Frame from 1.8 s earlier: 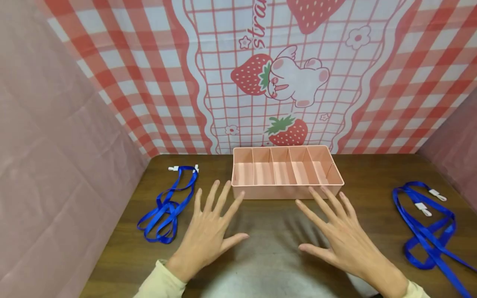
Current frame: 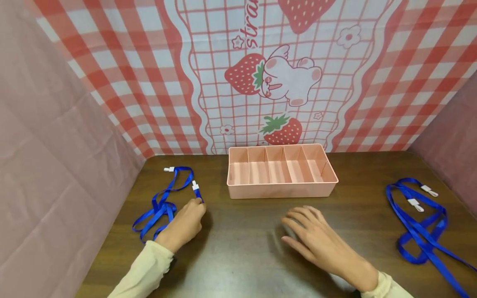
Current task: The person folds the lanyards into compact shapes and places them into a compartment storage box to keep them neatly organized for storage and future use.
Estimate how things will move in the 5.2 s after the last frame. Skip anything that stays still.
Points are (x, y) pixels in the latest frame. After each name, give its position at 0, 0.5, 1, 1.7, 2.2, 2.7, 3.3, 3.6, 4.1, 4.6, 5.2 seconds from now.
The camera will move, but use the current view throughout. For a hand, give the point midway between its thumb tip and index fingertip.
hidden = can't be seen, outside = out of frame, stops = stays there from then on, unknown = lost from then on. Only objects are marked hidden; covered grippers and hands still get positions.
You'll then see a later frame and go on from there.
blue lanyard with white clip: (171, 215) (176, 222) (192, 226) (208, 224) (250, 241) (270, 230) (276, 206) (274, 206) (270, 185) (267, 189) (277, 201)
left hand: (205, 215) (218, 220) (246, 227) (253, 225) (251, 211) (238, 207) (230, 204) (226, 201) (207, 190) (199, 191) (201, 194)
right hand: (285, 229) (277, 231) (250, 218) (249, 210) (248, 215) (260, 200) (288, 209) (294, 211) (300, 190) (308, 191) (319, 208)

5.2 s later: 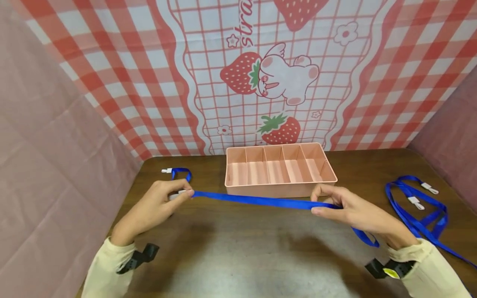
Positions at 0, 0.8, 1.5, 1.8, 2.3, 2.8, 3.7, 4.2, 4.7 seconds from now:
blue lanyard with white clip: (274, 202) (273, 204) (270, 197) (273, 195) (275, 194) (272, 196) (273, 211) (277, 219) (275, 232)
left hand: (198, 196) (191, 197) (187, 201) (190, 204) (196, 204) (187, 206) (197, 220) (218, 220) (228, 221)
right hand: (318, 209) (344, 213) (368, 194) (369, 188) (371, 184) (369, 186) (361, 192) (351, 197) (338, 205)

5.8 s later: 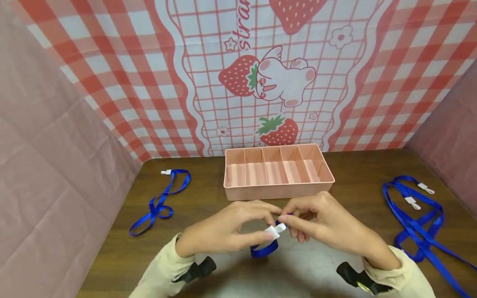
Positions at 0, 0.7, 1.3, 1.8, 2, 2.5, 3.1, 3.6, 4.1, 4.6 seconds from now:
blue lanyard with white clip: (266, 246) (266, 224) (265, 219) (265, 219) (265, 220) (267, 223) (271, 223) (272, 218) (280, 221) (280, 226)
left hand: (277, 234) (276, 223) (278, 227) (276, 226) (277, 225) (275, 231) (270, 225) (267, 221) (266, 226) (257, 230)
right hand: (286, 222) (278, 220) (280, 216) (280, 221) (279, 222) (279, 226) (281, 221) (289, 215) (303, 217) (313, 223)

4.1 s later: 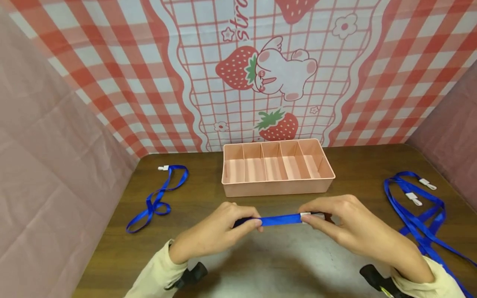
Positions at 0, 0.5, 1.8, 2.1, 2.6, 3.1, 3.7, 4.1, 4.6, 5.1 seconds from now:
blue lanyard with white clip: (279, 220) (279, 225) (266, 243) (269, 232) (269, 241) (269, 233) (268, 232) (268, 226) (265, 217) (271, 235)
left hand: (265, 225) (256, 230) (227, 260) (226, 243) (228, 257) (232, 237) (237, 234) (243, 230) (264, 207) (284, 223)
right hand: (304, 217) (314, 222) (315, 233) (314, 224) (311, 226) (308, 227) (305, 230) (301, 224) (288, 218) (280, 229)

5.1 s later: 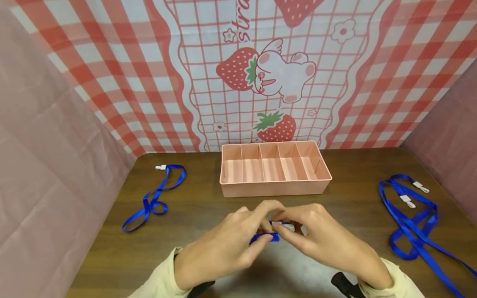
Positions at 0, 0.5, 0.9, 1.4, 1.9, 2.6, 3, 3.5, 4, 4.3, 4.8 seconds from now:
blue lanyard with white clip: (270, 233) (263, 227) (268, 223) (270, 224) (273, 219) (274, 212) (275, 216) (274, 224) (275, 226) (275, 237) (272, 222)
left hand: (283, 222) (272, 219) (276, 215) (280, 218) (270, 222) (261, 218) (259, 220) (264, 240) (264, 242) (268, 255) (277, 228)
right hand: (279, 228) (274, 227) (277, 219) (279, 222) (286, 216) (297, 209) (297, 213) (295, 218) (291, 219) (286, 225) (277, 216)

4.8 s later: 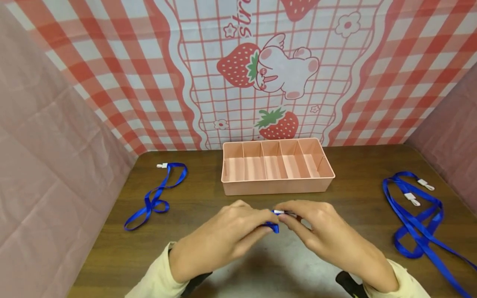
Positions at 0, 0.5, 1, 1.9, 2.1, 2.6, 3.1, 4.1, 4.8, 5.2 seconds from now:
blue lanyard with white clip: (274, 222) (274, 220) (271, 229) (277, 226) (271, 224) (274, 218) (274, 223) (322, 172) (313, 169) (312, 172)
left hand: (279, 228) (280, 222) (278, 254) (282, 227) (277, 221) (279, 214) (276, 226) (260, 192) (257, 194) (257, 196)
right hand: (280, 215) (282, 217) (280, 221) (281, 219) (280, 219) (287, 218) (288, 222) (332, 173) (320, 168) (314, 174)

